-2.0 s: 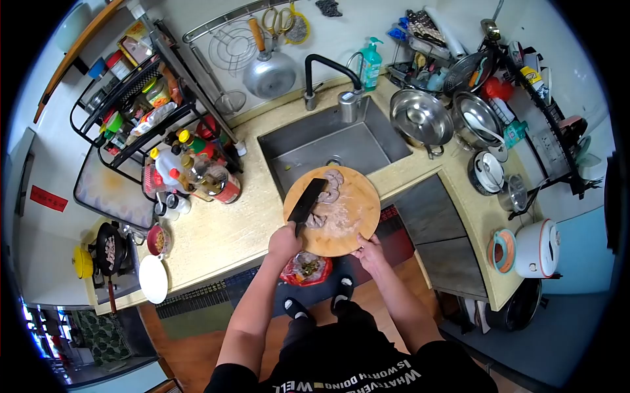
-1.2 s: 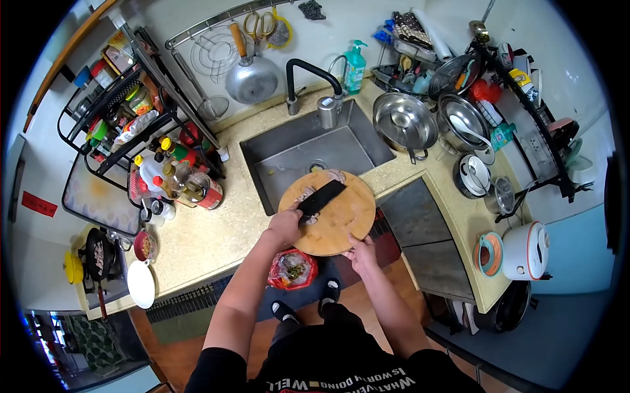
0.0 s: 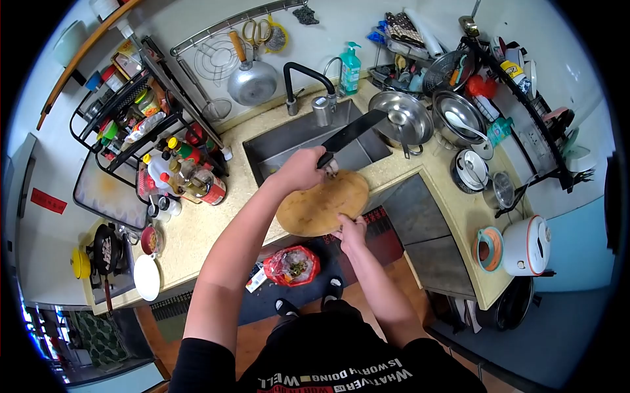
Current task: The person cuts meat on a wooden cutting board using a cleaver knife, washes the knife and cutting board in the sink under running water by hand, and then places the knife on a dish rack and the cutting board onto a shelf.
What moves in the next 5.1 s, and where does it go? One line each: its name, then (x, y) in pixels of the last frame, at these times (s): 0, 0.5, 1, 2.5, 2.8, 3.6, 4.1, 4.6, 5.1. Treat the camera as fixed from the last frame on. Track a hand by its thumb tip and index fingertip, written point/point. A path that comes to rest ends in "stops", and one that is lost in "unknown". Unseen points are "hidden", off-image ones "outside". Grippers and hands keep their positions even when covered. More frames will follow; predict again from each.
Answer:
round wooden cutting board: (323, 202) (325, 211) (276, 230) (198, 246) stops
black cleaver knife: (346, 137) (339, 153) (246, 218) (219, 249) (207, 257) (201, 256) (194, 265) (193, 254) (193, 261)
long strip of raw meat: (331, 169) (324, 188) (230, 253) (170, 250) (153, 245) (170, 247) stops
left hand: (322, 171)/(322, 161) (321, 193)/(325, 186) (237, 259)/(241, 251) (173, 263)/(175, 256) (147, 238)/(149, 231) (191, 268)/(189, 261) (193, 266)/(193, 267) (194, 264)/(196, 263) (190, 263)/(190, 262)
right hand: (338, 214)/(345, 209) (340, 232)/(345, 223) (290, 261)/(293, 251) (213, 254)/(210, 260) (207, 274)/(211, 275) (212, 277)/(213, 273) (206, 287)/(207, 280) (203, 272)/(207, 270) (205, 282)/(206, 278)

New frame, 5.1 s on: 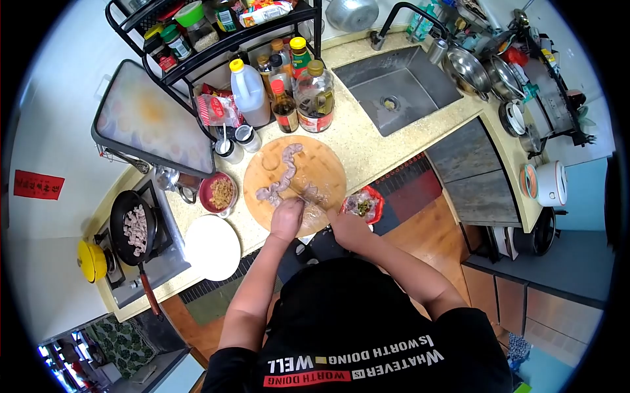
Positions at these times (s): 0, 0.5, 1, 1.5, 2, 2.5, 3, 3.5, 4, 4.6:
black cleaver knife: (312, 200) (300, 201) (316, 197) (307, 212) (300, 204) (312, 198) (312, 209) (295, 190) (309, 199) (293, 195)
left hand: (303, 206)/(303, 204) (296, 211)/(298, 211) (295, 213)/(298, 209) (296, 216)/(294, 217) (291, 214)/(288, 207) (299, 204)/(294, 204) (300, 209)/(298, 209) (300, 211)/(300, 209) (294, 212)/(298, 205) (295, 212)/(296, 212)
right hand: (336, 224)/(336, 219) (324, 221)/(325, 218) (338, 221)/(337, 214) (329, 233)/(330, 229) (324, 224)/(325, 218) (335, 225)/(334, 216) (331, 233)/(332, 226) (312, 209)/(314, 206) (331, 221)/(331, 212) (311, 216)/(313, 212)

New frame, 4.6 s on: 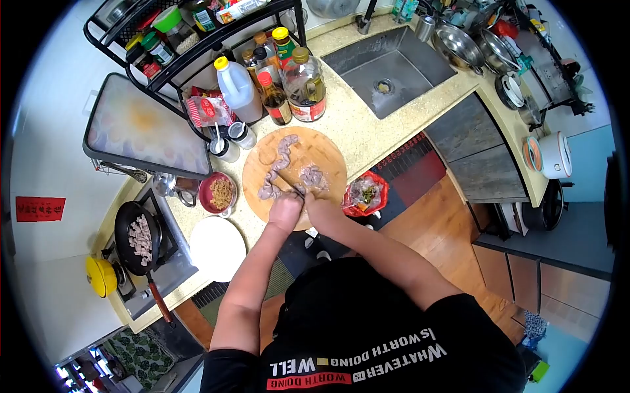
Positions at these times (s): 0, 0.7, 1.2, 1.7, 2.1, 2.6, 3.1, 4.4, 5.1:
black cleaver knife: (293, 187) (310, 186) (309, 198) (299, 187) (304, 197) (291, 189) (310, 186) (303, 189) (293, 186)
left hand: (297, 204)/(297, 204) (296, 196)/(290, 199) (296, 201)/(294, 201) (296, 204)/(297, 201) (291, 202)/(292, 202) (293, 210)/(294, 206) (292, 197)/(287, 196) stops
right hand: (314, 207)/(315, 202) (332, 209)/(332, 201) (330, 218)/(330, 212) (320, 207)/(320, 203) (325, 222)/(325, 215) (312, 210)/(312, 205) (331, 209)/(330, 196) (324, 212)/(324, 206) (313, 207)/(314, 203)

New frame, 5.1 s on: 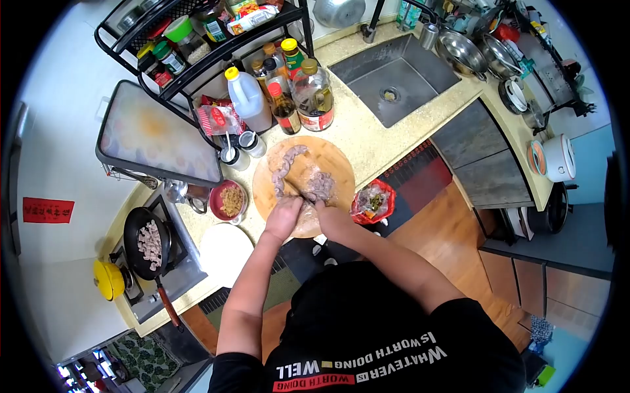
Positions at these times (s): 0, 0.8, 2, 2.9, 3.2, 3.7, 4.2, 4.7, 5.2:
black cleaver knife: (302, 195) (304, 207) (371, 199) (347, 205) (337, 206) (354, 204) (356, 205) (344, 209) (346, 206)
handful of chopped meat pieces: (321, 185) (321, 185) (319, 173) (182, 255) (150, 255) stops
left hand: (298, 210)/(299, 206) (294, 213)/(294, 213) (323, 170)/(318, 169) (167, 243)/(170, 243) (147, 250)/(148, 254) (264, 221)/(257, 212) (326, 193)/(324, 190) (172, 247)/(169, 244) (245, 232)/(240, 224)
right hand: (322, 215)/(323, 211) (323, 235)/(322, 225) (378, 224)/(381, 213) (350, 224)/(350, 213) (343, 225)/(343, 217) (357, 223)/(358, 208) (363, 221)/(359, 206) (349, 227)/(349, 220) (352, 228)/(352, 214)

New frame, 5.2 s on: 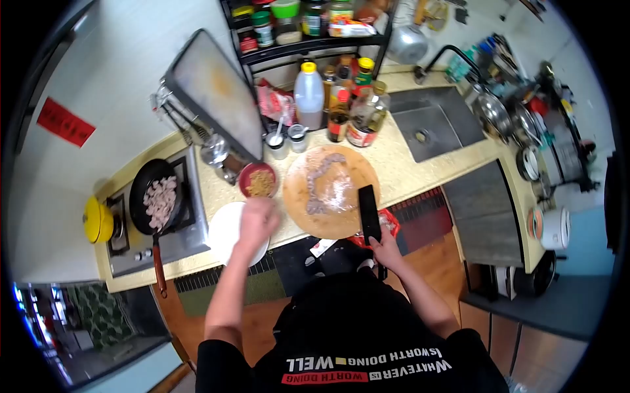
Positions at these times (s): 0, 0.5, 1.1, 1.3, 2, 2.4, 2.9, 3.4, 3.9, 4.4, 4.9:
black cleaver knife: (370, 219) (374, 220) (364, 204) (363, 204) (371, 205) (365, 199) (352, 201) (342, 190) (349, 200) (338, 186) (349, 196)
left hand: (275, 214)/(272, 205) (327, 202)/(320, 201) (353, 210)/(345, 199) (352, 208)/(351, 201) (347, 188)/(340, 182) (343, 200)/(346, 197) (337, 202)/(340, 199) (337, 205)/(341, 200) (334, 203)/(335, 202) (336, 208)/(334, 206) (333, 202)/(335, 200)
right hand: (370, 239)/(372, 227) (375, 244)/(378, 237) (375, 231)/(375, 225) (377, 231)/(376, 224) (377, 228)/(381, 223) (377, 223)/(379, 217) (366, 224)/(366, 221) (354, 214)/(355, 212) (361, 227)/(362, 222) (349, 212)/(348, 209) (363, 224)/(363, 217)

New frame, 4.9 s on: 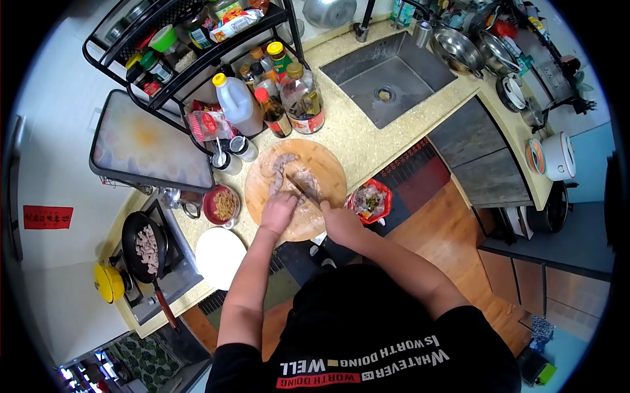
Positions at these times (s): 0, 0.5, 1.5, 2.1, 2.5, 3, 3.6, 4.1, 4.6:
black cleaver knife: (307, 194) (303, 204) (303, 211) (304, 195) (313, 193) (307, 201) (296, 189) (307, 205) (299, 192)
left hand: (294, 204)/(295, 201) (300, 212)/(295, 212) (290, 214)/(289, 214) (284, 213)/(288, 203) (307, 201)/(300, 194) (300, 209)/(302, 207) (298, 209)/(300, 206) (294, 210)/(295, 209) (293, 208)/(292, 199)
right hand: (329, 219)/(329, 211) (324, 226)/(324, 221) (325, 233)/(324, 226) (323, 215)/(323, 209) (335, 216)/(335, 208) (328, 224)/(328, 219) (316, 213)/(318, 206) (325, 233)/(326, 225) (317, 216)/(317, 208)

